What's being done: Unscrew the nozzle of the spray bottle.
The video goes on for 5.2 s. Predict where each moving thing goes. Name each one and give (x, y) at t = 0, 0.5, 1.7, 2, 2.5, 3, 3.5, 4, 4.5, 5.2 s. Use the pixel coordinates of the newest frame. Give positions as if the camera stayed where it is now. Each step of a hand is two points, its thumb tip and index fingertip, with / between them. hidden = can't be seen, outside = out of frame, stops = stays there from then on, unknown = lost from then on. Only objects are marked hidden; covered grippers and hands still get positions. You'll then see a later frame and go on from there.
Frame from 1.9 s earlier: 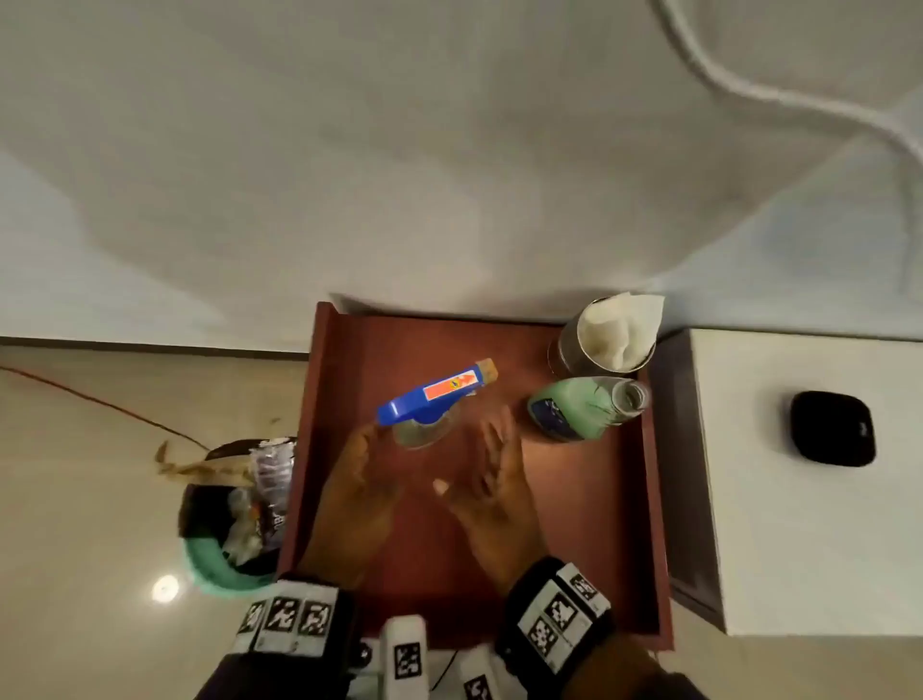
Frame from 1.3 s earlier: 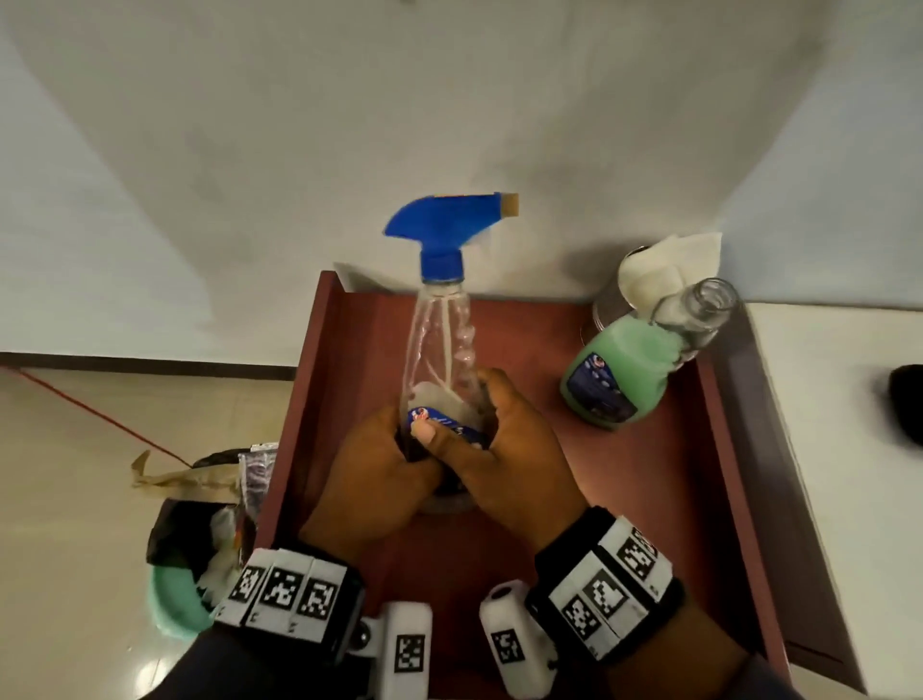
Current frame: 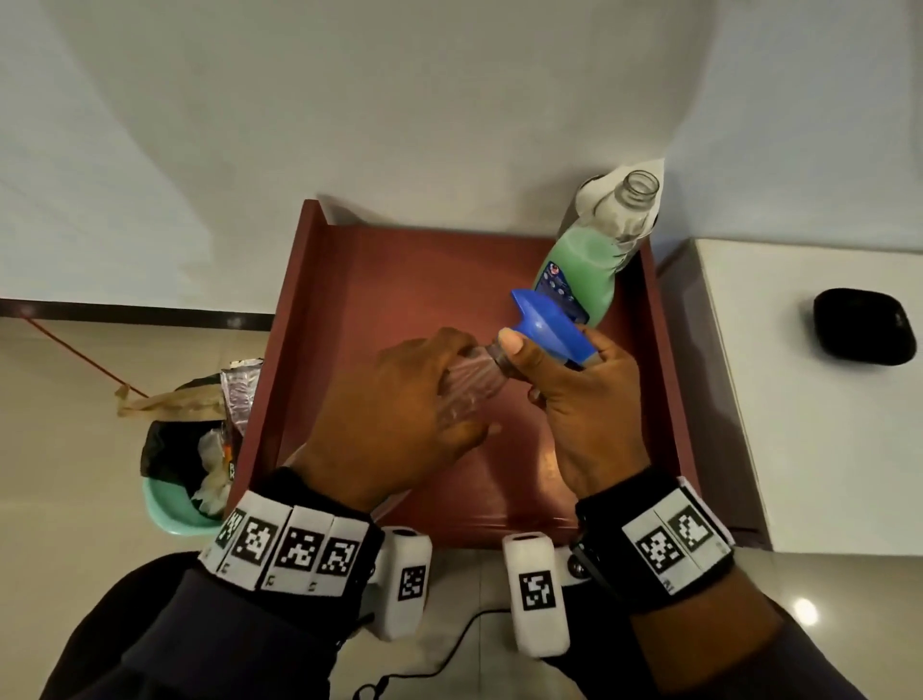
blue spray nozzle with tube: (552, 326) (567, 279) (546, 282) (540, 276) (540, 274) (539, 287) (558, 281) (555, 281) (534, 278) (524, 279)
empty clear bottle with blue label: (450, 404) (462, 412) (477, 430) (474, 430) (475, 433) (476, 436) (476, 436) (474, 436) (466, 431) (464, 430)
left hand: (503, 431)/(477, 355) (536, 390)/(512, 327) (519, 368)/(513, 320) (515, 365)/(508, 321) (522, 375)/(485, 299) (519, 371)/(497, 286) (522, 375)/(497, 285) (524, 378)/(496, 286) (498, 350)/(494, 286) (500, 354)/(493, 284)
right hand: (510, 341)/(524, 327) (550, 306)/(571, 261) (547, 312)/(547, 289) (557, 317)/(539, 301) (538, 318)/(512, 310) (545, 320)/(523, 288) (538, 310)/(535, 289) (546, 314)/(530, 283) (518, 320)/(518, 286) (512, 314)/(504, 296)

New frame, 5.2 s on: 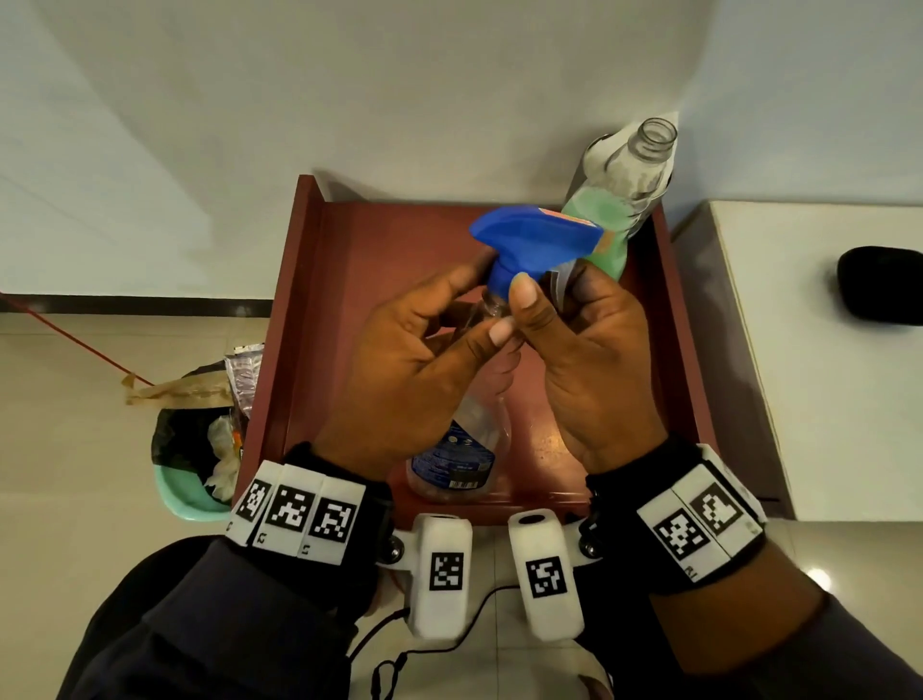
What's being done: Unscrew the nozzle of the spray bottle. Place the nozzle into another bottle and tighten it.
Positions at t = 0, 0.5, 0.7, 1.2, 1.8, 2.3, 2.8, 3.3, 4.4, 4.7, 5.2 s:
blue spray nozzle with tube: (532, 242) (528, 242) (530, 242) (527, 244) (534, 242) (583, 234) (835, 172) outside (590, 400) (585, 410) (585, 410)
empty clear bottle with blue label: (473, 404) (473, 402) (473, 404) (472, 403) (470, 405) (483, 412) (460, 409) (452, 373) (433, 370) (436, 362) (429, 284)
left hand: (508, 323)/(499, 248) (511, 324)/(485, 235) (519, 333)/(492, 245) (513, 334)/(482, 270) (513, 329)/(491, 257) (534, 381)/(520, 272) (530, 374)/(503, 295) (491, 340)/(450, 286) (477, 349)/(428, 294) (444, 404)/(433, 342) (418, 348)/(391, 271)
right hand: (521, 278)/(511, 260) (538, 271)/(515, 254) (545, 272)/(523, 249) (544, 282)/(535, 241) (534, 286)/(537, 243) (535, 273)/(552, 241) (746, 187)/(726, 180) outside (607, 407)/(597, 408) (542, 386)/(570, 394) (427, 345)/(446, 297)

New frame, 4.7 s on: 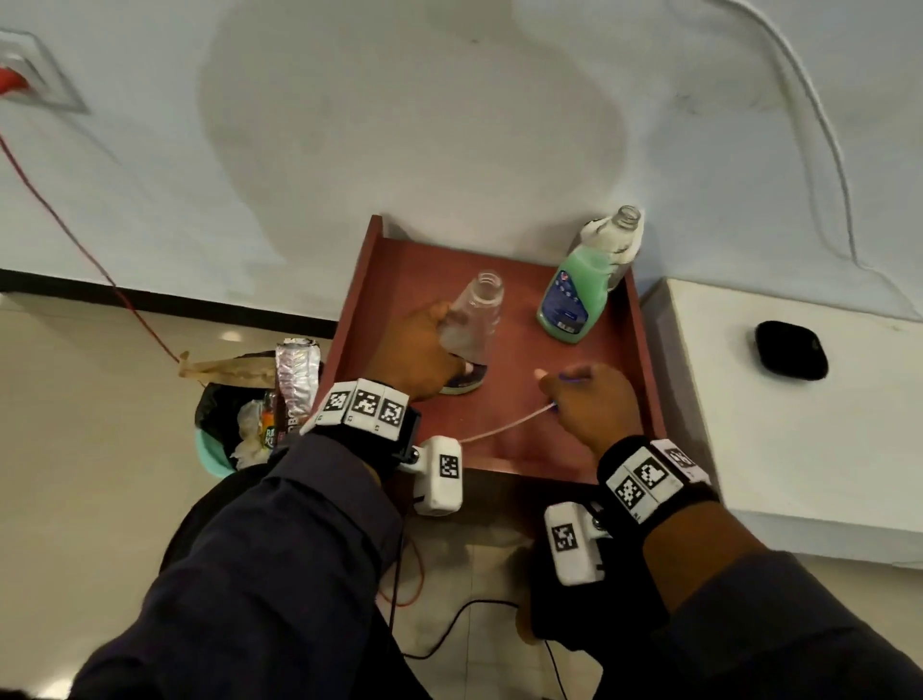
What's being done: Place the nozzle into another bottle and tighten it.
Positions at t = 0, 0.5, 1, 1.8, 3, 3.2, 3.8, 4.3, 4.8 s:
blue spray nozzle with tube: (565, 384) (565, 384) (565, 384) (565, 384) (565, 384) (565, 384) (572, 391) (581, 383) (814, 137)
empty clear bottle with blue label: (470, 333) (466, 288) (443, 211) stops
bottle of green liquid: (584, 281) (584, 281) (584, 281) (584, 281) (522, 306) (499, 318) (501, 322) (506, 329) (517, 323)
left hand: (469, 368)/(466, 325) (453, 331)/(439, 277) (466, 293)/(442, 266) (522, 333)/(506, 317) (506, 337)/(484, 296) (509, 350)/(497, 318) (517, 357)/(474, 275) (515, 363)/(470, 293) (569, 346)/(527, 251)
right hand: (538, 365)/(556, 379) (454, 336)/(471, 305) (437, 253)/(455, 228) (586, 294)/(610, 294) (523, 345)/(525, 318) (506, 359)/(501, 328) (561, 408)/(574, 389) (560, 398)/(582, 384) (815, 139)/(839, 94)

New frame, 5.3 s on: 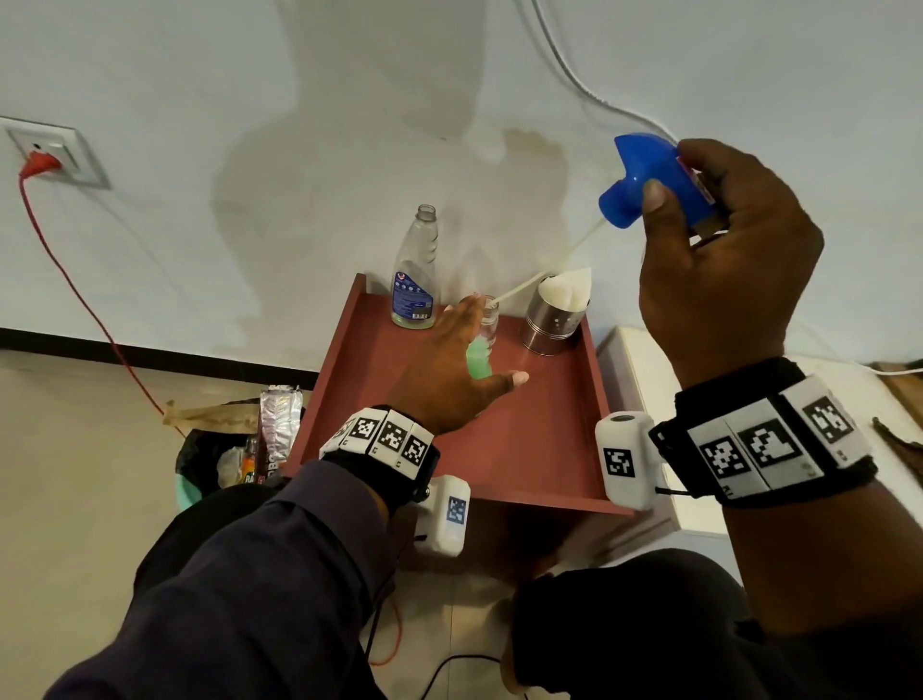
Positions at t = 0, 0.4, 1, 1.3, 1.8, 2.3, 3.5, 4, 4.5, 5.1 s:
blue spray nozzle with tube: (653, 182) (664, 156) (531, 240) (504, 283) (498, 296) (503, 308) (527, 324) stops
bottle of green liquid: (480, 354) (480, 353) (477, 352) (477, 353) (474, 361) (475, 381) (478, 415) stops
left hand: (522, 371)/(477, 297) (519, 369)/(476, 295) (519, 364)/(475, 298) (509, 356)/(481, 299) (505, 341)/(491, 318) (507, 355)/(498, 329) (503, 375)/(498, 316) (495, 372)/(500, 331) (502, 373)/(496, 313) (504, 373)/(499, 313)
right hand: (663, 179)/(680, 152) (688, 147)/(700, 120) (549, 247)/(555, 220) (520, 298)/(520, 273) (510, 319)/(507, 293) (523, 336)/(518, 303) (496, 360)/(495, 353) (488, 360)/(505, 342) (489, 361)/(497, 352) (491, 355)/(498, 354)

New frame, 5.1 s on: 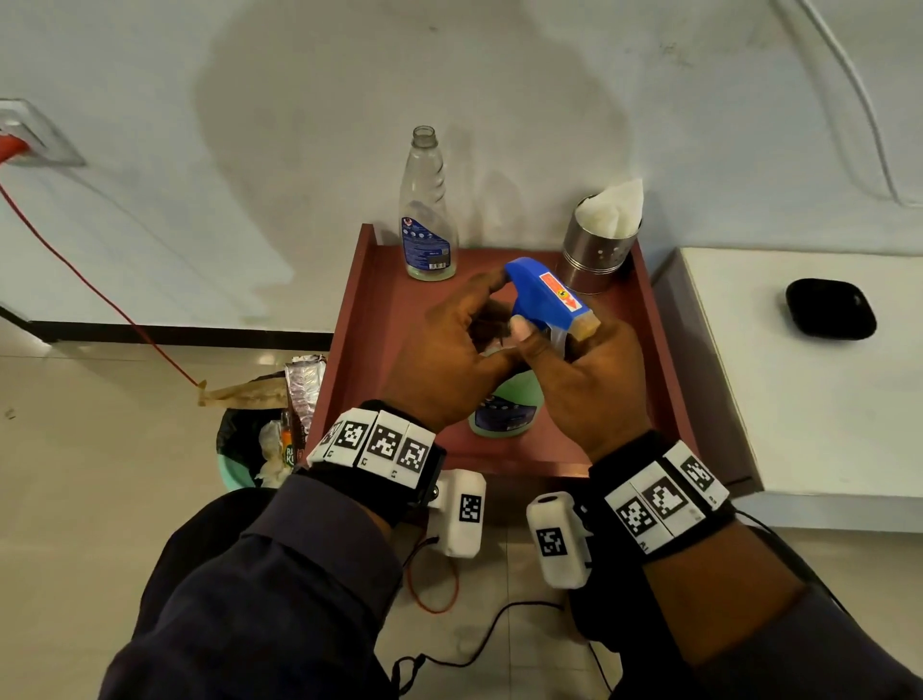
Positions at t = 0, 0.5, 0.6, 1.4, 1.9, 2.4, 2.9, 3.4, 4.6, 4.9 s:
left hand: (534, 337)/(522, 260) (531, 337)/(525, 263) (528, 336)/(525, 262) (531, 345)/(530, 277) (525, 338)/(543, 300) (526, 339)/(542, 314) (527, 331)/(540, 310) (522, 341)/(534, 313) (546, 348)/(527, 261) (552, 365)/(516, 270)
right hand: (514, 318)/(525, 315) (511, 321)/(529, 300) (514, 322)/(532, 316) (513, 323)/(527, 309) (519, 318)/(533, 308) (523, 319)/(533, 312) (519, 318)/(530, 310) (517, 321)/(520, 306) (523, 320)/(550, 290) (521, 342)/(530, 287)

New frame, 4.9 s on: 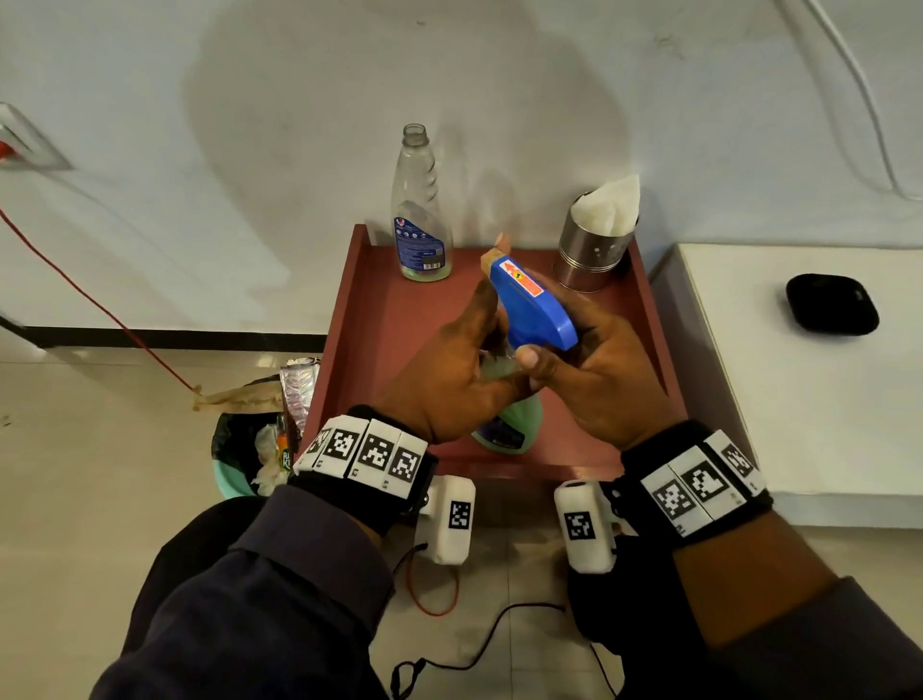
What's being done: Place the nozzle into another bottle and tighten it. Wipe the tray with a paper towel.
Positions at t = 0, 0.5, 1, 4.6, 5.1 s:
bottle of green liquid: (509, 404) (508, 415) (509, 412) (527, 419) (525, 404)
left hand: (545, 367)/(507, 270) (535, 392)/(490, 268) (532, 376)/(470, 234) (549, 368)/(537, 375) (549, 398)/(558, 359)
right hand: (512, 344)/(522, 287) (507, 363)/(500, 310) (509, 354)/(541, 303) unknown

